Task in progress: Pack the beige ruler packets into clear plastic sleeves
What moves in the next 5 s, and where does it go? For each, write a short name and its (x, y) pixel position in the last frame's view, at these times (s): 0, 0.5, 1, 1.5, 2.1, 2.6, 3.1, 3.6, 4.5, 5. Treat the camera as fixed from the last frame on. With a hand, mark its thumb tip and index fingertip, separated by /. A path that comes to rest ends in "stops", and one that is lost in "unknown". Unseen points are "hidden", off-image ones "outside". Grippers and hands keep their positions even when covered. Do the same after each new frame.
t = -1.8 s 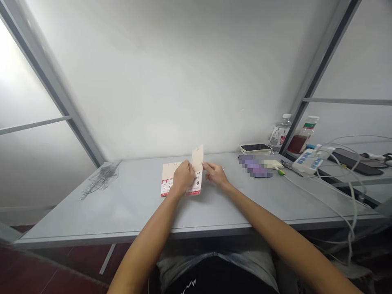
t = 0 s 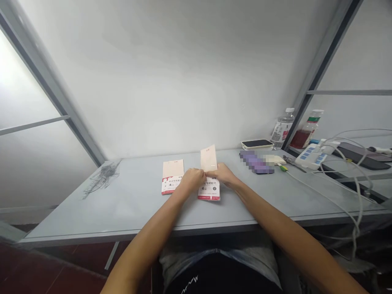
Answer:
beige ruler packet with red and white label: (209, 173) (209, 173) (210, 174) (210, 173) (211, 173) (211, 174) (210, 171) (209, 168) (177, 176) (178, 177)
clear plastic sleeve: (209, 173) (209, 173) (210, 174) (210, 173) (211, 173) (211, 174) (210, 171) (209, 168) (221, 176) (222, 177)
left hand: (202, 175)/(201, 182) (201, 175)/(201, 182) (203, 175)/(201, 182) (203, 173)/(202, 179) (203, 175)/(202, 182) (203, 177)/(202, 182) (202, 170)/(202, 176) (197, 166)/(200, 166) (171, 175)/(170, 173) (176, 171)/(173, 173)
right hand: (206, 175)/(206, 174) (206, 175)/(205, 174) (206, 176)/(205, 175) (206, 173)/(205, 172) (207, 175)/(207, 174) (208, 176)/(207, 175) (206, 171)/(205, 170) (206, 166)/(203, 166) (214, 172)/(219, 164) (215, 170)/(223, 170)

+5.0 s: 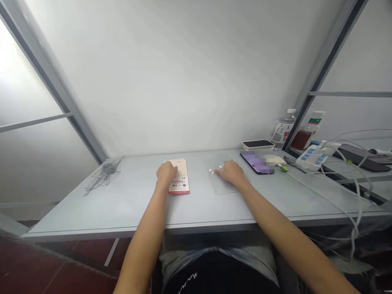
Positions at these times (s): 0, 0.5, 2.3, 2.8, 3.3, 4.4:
beige ruler packet with red and white label: (178, 176) (178, 176) (178, 173) (178, 173) (178, 173) (202, 162)
clear plastic sleeve: (222, 176) (222, 177) (225, 173) (225, 173) (224, 174) (214, 160)
left hand: (176, 169)/(174, 172) (193, 171)/(181, 170) unknown
right hand: (216, 170)/(223, 170) (214, 170)/(226, 167) (203, 242)/(221, 262) (215, 195)/(221, 210) (215, 176)/(226, 173) (209, 164)/(209, 162)

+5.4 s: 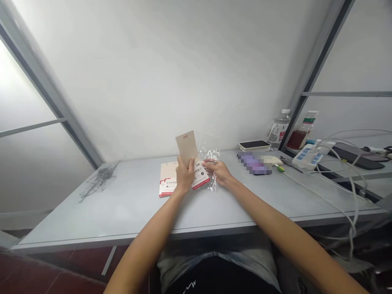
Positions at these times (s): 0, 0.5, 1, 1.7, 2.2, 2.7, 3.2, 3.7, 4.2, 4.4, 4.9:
beige ruler packet with red and white label: (192, 161) (192, 160) (181, 154) (190, 156) (182, 153) (198, 162) (196, 170) (198, 172) (200, 175) (201, 174) (205, 172)
clear plastic sleeve: (210, 165) (211, 164) (208, 166) (208, 163) (208, 166) (208, 166) (209, 167) (209, 168) (206, 174) stops
left hand: (194, 160)/(188, 159) (194, 160)/(188, 156) (183, 156)/(175, 153) (189, 156)/(180, 151) (183, 155)/(175, 152) (199, 164)/(195, 158) (194, 161)/(196, 167) (197, 164)/(198, 166) (197, 163)/(197, 164) (195, 160)/(194, 159) (198, 166)/(191, 175)

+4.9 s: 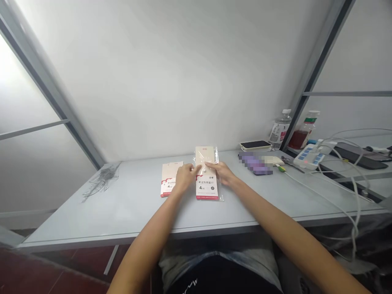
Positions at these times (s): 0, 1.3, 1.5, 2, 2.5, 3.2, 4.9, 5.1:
beige ruler packet with red and white label: (206, 172) (209, 167) (208, 167) (198, 175) (202, 178) stops
beige ruler packet with red and white label: (172, 178) (172, 178) (172, 178) (172, 178) (173, 177) (172, 176) (178, 158) (180, 158)
clear plastic sleeve: (208, 172) (210, 167) (209, 167) (199, 175) (203, 178) stops
clear plastic sleeve: hidden hidden hidden hidden (226, 175) (230, 174) (213, 161) (212, 157)
left hand: (200, 166)/(192, 175) (203, 164)/(203, 170) (203, 165)/(203, 170) (197, 171)/(191, 177) (185, 170)/(174, 170) (178, 176)/(166, 174) (173, 153)/(171, 148) (180, 153)/(173, 149)
right hand: (206, 164)/(205, 164) (207, 163)/(205, 166) (206, 163)/(205, 166) (211, 165)/(212, 171) (211, 172)/(219, 171) (222, 167)/(227, 164) (208, 163)/(211, 162) (208, 161)/(213, 162)

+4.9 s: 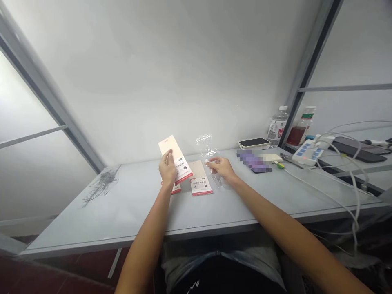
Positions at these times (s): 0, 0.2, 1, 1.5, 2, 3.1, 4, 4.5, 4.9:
beige ruler packet with red and white label: (176, 159) (178, 160) (197, 156) (189, 153) (185, 152) (199, 164) (197, 170) (199, 171) (201, 168)
clear plastic sleeve: (211, 161) (210, 156) (212, 161) (214, 164) (208, 162) (212, 162) (209, 165) (207, 168) (207, 168)
left hand: (171, 154)/(169, 150) (178, 154)/(171, 150) (206, 168)/(189, 146) (197, 162)/(178, 145) (192, 159)/(174, 145) (206, 171)/(194, 154) (197, 164)/(192, 158) (195, 163)/(193, 158) (197, 163)/(201, 168)
right hand: (206, 163)/(210, 162) (206, 161)/(211, 162) (209, 167)/(205, 164) (206, 161)/(207, 162) (206, 162)/(207, 161) (207, 161)/(209, 159) (205, 164)/(204, 159) (204, 166)/(202, 166) (206, 163)/(206, 163)

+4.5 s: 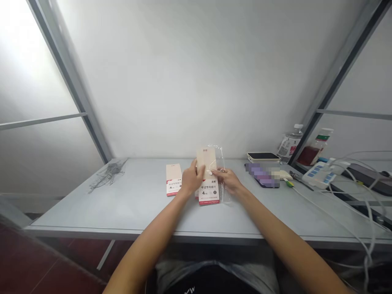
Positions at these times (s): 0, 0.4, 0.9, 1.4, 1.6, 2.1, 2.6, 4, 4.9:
beige ruler packet with red and white label: (208, 176) (211, 173) (212, 174) (214, 176) (216, 174) (216, 175) (214, 177) (205, 182) (205, 182)
clear plastic sleeve: (216, 174) (216, 174) (216, 174) (215, 176) (216, 174) (216, 175) (215, 177) (205, 182) (205, 182)
left hand: (204, 167)/(202, 161) (206, 167)/(209, 173) (207, 173)/(200, 181) (206, 174)/(204, 181) (208, 169)/(204, 178) (213, 171)/(212, 174) (213, 173)/(212, 175) (185, 179)/(178, 176) (176, 180)/(163, 174)
right hand: (213, 171)/(211, 171) (216, 168)/(215, 168) (214, 171)/(213, 170) (210, 176)/(210, 173) (212, 173)/(212, 172) (214, 170)/(212, 172) (213, 171)/(211, 172) (229, 176)/(237, 178) (226, 167)/(231, 171)

